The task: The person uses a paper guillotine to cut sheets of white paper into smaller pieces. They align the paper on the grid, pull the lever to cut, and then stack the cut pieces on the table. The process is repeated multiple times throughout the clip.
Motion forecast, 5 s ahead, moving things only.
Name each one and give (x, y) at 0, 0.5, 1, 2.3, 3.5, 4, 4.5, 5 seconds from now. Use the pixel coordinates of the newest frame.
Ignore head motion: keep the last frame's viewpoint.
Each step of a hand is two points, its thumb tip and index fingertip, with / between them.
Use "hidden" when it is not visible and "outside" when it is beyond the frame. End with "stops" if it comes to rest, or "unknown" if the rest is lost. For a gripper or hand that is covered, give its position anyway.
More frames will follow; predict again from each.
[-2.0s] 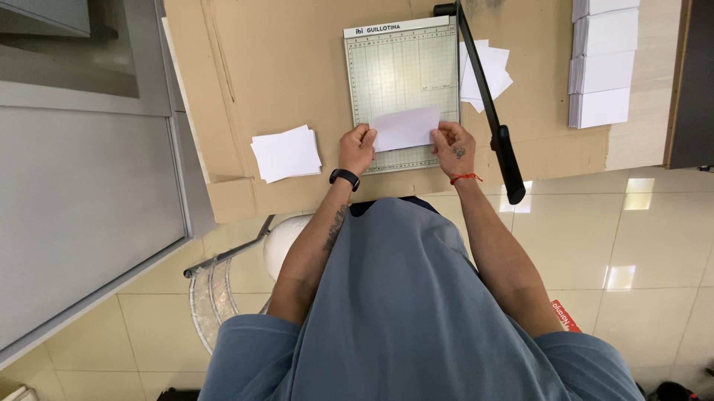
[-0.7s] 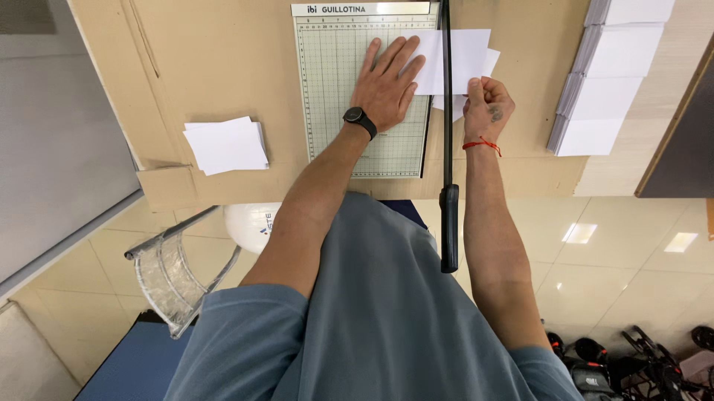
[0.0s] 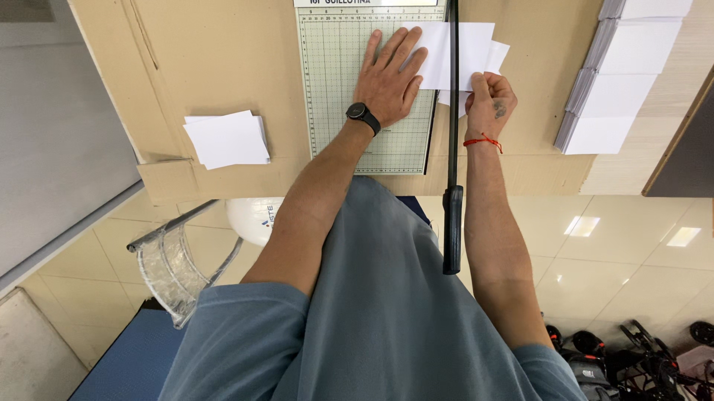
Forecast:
white paper sheets: (446, 57) (444, 56) (440, 54) (427, 63) hidden hidden hidden hidden
bunch of small white paper pieces: (475, 76) (475, 76) (475, 76) (475, 76) (479, 69) (478, 68) (489, 184) (486, 203)
left hand: (421, 76)/(425, 51) (426, 80)/(423, 52) (425, 80)/(427, 50) (427, 88)/(428, 59) (492, 90)/(478, 52) (485, 85)/(479, 45) (472, 203)/(506, 189) (468, 204)/(485, 177)
right hand: (476, 72)/(476, 80) (478, 70)/(475, 79) (457, 224)/(440, 231) (449, 119)/(446, 121) (497, 176)/(491, 183) (503, 194)/(497, 201) (492, 195)/(485, 190) (483, 207)/(485, 201)

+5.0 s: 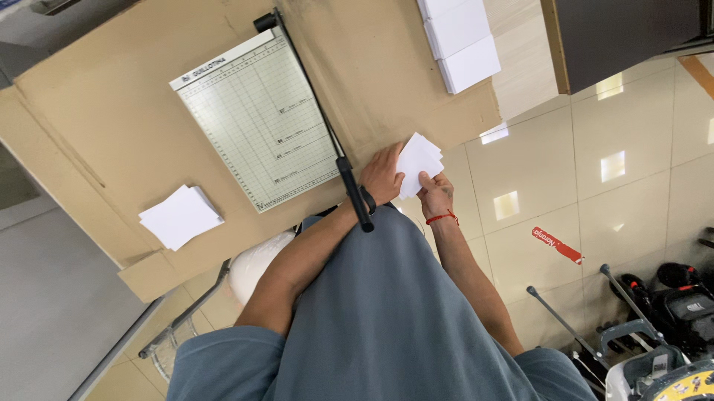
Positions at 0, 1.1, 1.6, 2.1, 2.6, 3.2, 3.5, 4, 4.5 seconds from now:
bunch of small white paper pieces: (418, 164) (248, 187) (248, 179) (243, 180) (248, 177) (257, 175) (261, 173) (294, 170) (407, 142)
left hand: (403, 173)/(402, 141) (241, 186)/(238, 181) (230, 186)/(231, 178) (236, 182)/(234, 177) (231, 182)/(237, 170) (245, 183)/(249, 170) (247, 182)/(254, 170) (278, 180)/(283, 172) (398, 151)/(390, 162)
right hand: (421, 169)/(423, 164) (260, 179)/(252, 177) (248, 182)/(247, 166) (256, 163)/(254, 167) (248, 182)/(251, 166) (257, 174)/(247, 173) (264, 171)/(253, 170) (308, 162)/(301, 160) (427, 137)/(432, 132)

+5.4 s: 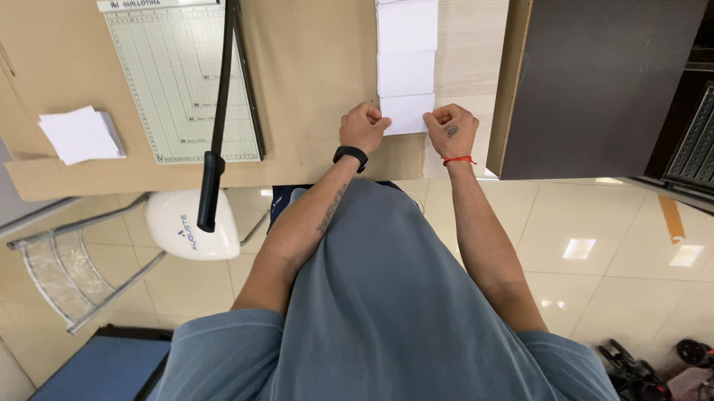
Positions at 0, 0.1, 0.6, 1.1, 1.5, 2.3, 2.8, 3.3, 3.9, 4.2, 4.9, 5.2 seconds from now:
white paper sheets: (79, 135) (79, 135) (79, 135) (79, 135) (79, 135) (79, 135) (66, 129) (68, 112) (59, 117) (64, 117) (76, 114) (73, 115)
left hand: (387, 120)/(382, 118) (387, 119)/(378, 116) (380, 110)/(380, 107) (375, 121)/(376, 126) (329, 164)/(332, 157) (157, 182)/(165, 175) (82, 176)/(81, 166) (75, 160)/(63, 144) (69, 158)/(52, 142) (72, 158)/(56, 143) (75, 153)/(66, 144) (72, 154)/(63, 146)
right hand: (426, 116)/(432, 114) (426, 114)/(432, 113) (428, 112)/(429, 115) (444, 120)/(441, 131) (397, 171)/(398, 175) (167, 197)/(173, 197) (79, 159)/(63, 145) (79, 143)/(62, 129) (57, 144)/(51, 126) (53, 135)/(53, 122) (78, 141)/(66, 118) (80, 143)/(65, 119)

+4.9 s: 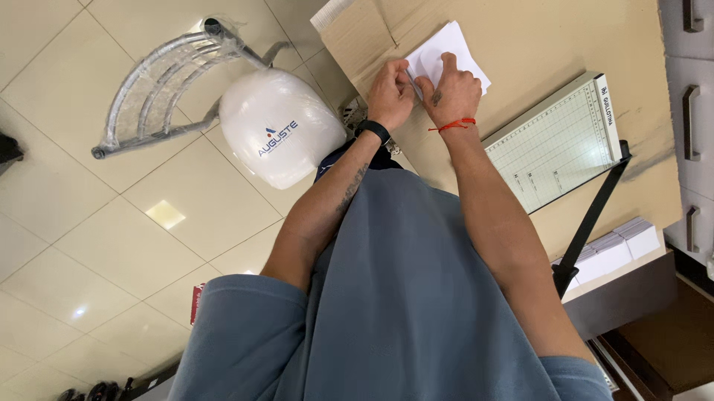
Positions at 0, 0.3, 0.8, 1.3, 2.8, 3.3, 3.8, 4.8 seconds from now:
white paper sheets: (447, 63) (448, 63) (448, 65) (446, 64) (444, 74) (443, 75) (441, 76) (481, 144)
left hand: (407, 83)/(407, 64) (407, 83)/(407, 66) (409, 81)/(413, 63) (405, 81)/(407, 60) (415, 72)/(412, 60) (413, 75)/(413, 60) (402, 70)/(407, 53) (458, 128)/(461, 126)
right hand: (418, 76)/(443, 60) (417, 80)/(444, 61) (419, 80)/(443, 62) (417, 84)/(441, 61) (415, 88)/(442, 62) (415, 90)/(440, 64) (416, 90)/(440, 64) (499, 164)/(501, 163)

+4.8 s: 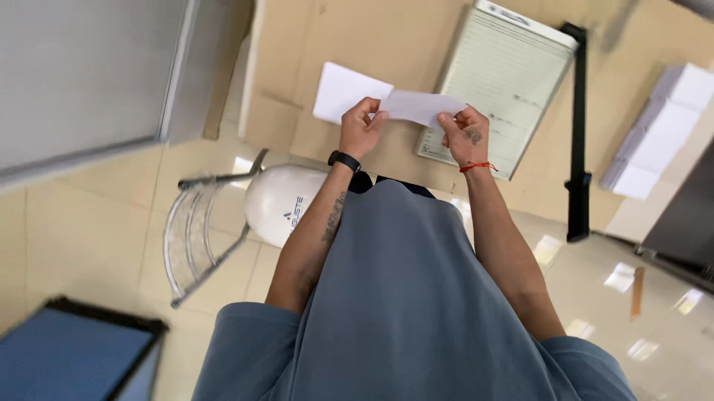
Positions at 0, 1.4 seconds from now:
white paper sheets: (421, 108) (478, 146)
left hand: (385, 112)/(385, 109) (457, 138)/(455, 142)
right hand: (441, 113)/(443, 112) (501, 165)/(495, 165)

